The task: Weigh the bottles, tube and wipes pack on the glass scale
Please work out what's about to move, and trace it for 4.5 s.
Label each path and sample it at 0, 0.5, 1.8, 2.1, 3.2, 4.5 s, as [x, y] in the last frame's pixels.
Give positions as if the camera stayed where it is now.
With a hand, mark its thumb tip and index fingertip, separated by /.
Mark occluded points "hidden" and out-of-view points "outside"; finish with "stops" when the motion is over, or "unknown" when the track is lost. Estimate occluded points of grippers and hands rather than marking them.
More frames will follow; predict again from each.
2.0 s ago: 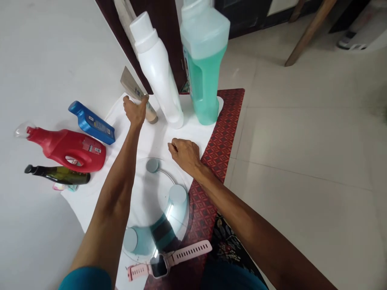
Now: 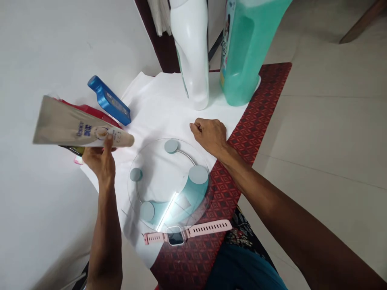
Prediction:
beige conditioner tube: [82, 128] [102, 114] [96, 109] [96, 109] [96, 109] hidden
white bottle with green label: [192, 48] [192, 48] [140, 72] [100, 138] [104, 168] [115, 102]
left hand: [113, 136]/[108, 136] [118, 118]/[112, 121] [125, 74]/[125, 110] [75, 157]/[78, 180] [82, 198]/[102, 210] [141, 81]/[135, 92]

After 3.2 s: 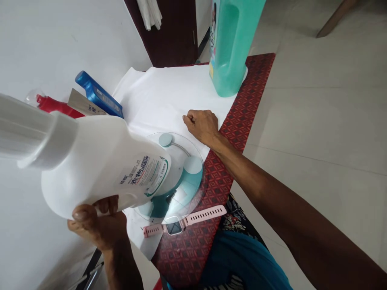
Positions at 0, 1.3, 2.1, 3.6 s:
white bottle with green label: [97, 161] [105, 93] [111, 89] hidden
large jug of green liquid: [233, 40] [233, 40] [208, 14] [109, 152]
left hand: [75, 191]/[97, 204] [130, 71]/[125, 84] outside/[196, 29] [40, 229]/[98, 189]

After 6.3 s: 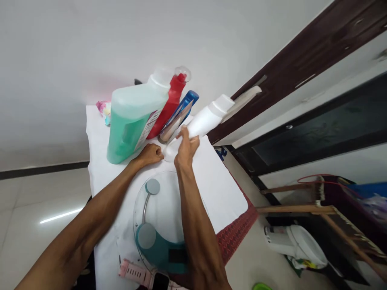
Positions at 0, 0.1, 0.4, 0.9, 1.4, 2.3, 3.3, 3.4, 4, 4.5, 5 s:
beige conditioner tube: [177, 123] [177, 123] [177, 123] [177, 123] [177, 123] [177, 123] [177, 123] [177, 123] [176, 122] [223, 154] [233, 208]
white bottle with green label: hidden [202, 127] [217, 135] [253, 202] [250, 207] [261, 200] [290, 200] stops

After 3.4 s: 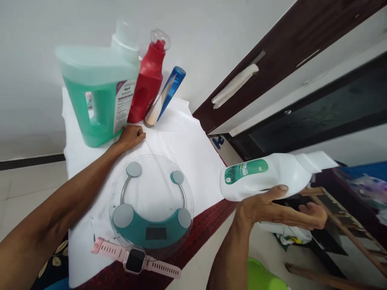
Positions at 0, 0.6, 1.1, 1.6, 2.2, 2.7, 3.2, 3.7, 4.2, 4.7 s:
blue plastic bottle: [170, 90] [170, 90] [170, 90] [170, 90] [170, 90] [170, 90] [170, 90] [170, 90] [167, 93] [173, 112]
beige conditioner tube: [158, 103] [157, 102] [200, 129] [205, 183] [207, 180] [245, 148] [241, 153] [235, 153] stops
right hand: [277, 179]/[290, 189] [154, 97]/[160, 101] [193, 135]/[193, 140] [191, 195]/[190, 197] [162, 197]/[168, 194] [219, 156]/[227, 156] [218, 157]/[226, 159] [213, 160]/[234, 162] [160, 94]/[170, 96] [177, 109]/[178, 113]

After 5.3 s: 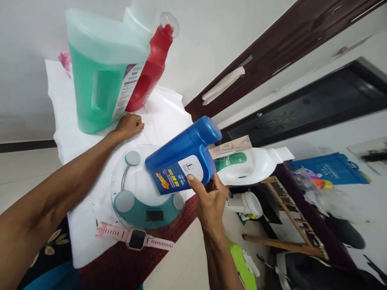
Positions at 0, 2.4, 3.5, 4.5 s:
blue plastic bottle: [181, 160] [215, 157] stops
large jug of green liquid: [109, 68] [103, 69] [223, 149] [206, 164]
right hand: [187, 173]/[191, 168] [46, 70]/[71, 89] [359, 215]/[231, 204] [260, 221]/[206, 206]

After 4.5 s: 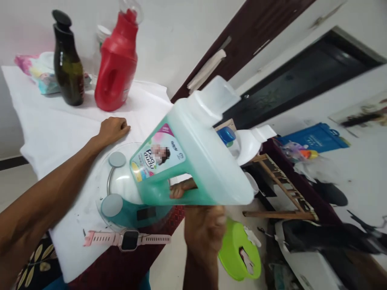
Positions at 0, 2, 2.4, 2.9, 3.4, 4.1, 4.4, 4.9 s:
large jug of green liquid: [184, 157] [194, 114] stops
red OMO detergent bottle: [117, 63] [118, 63] [142, 83] [182, 102] [195, 158] [192, 167] [184, 161] [197, 103]
right hand: [229, 208]/[186, 199] [91, 50]/[94, 69] [149, 67]/[138, 86] [197, 94]/[180, 126] [221, 176]/[199, 205] [211, 198]/[193, 197] [191, 183]/[187, 203] [207, 102]/[198, 127]

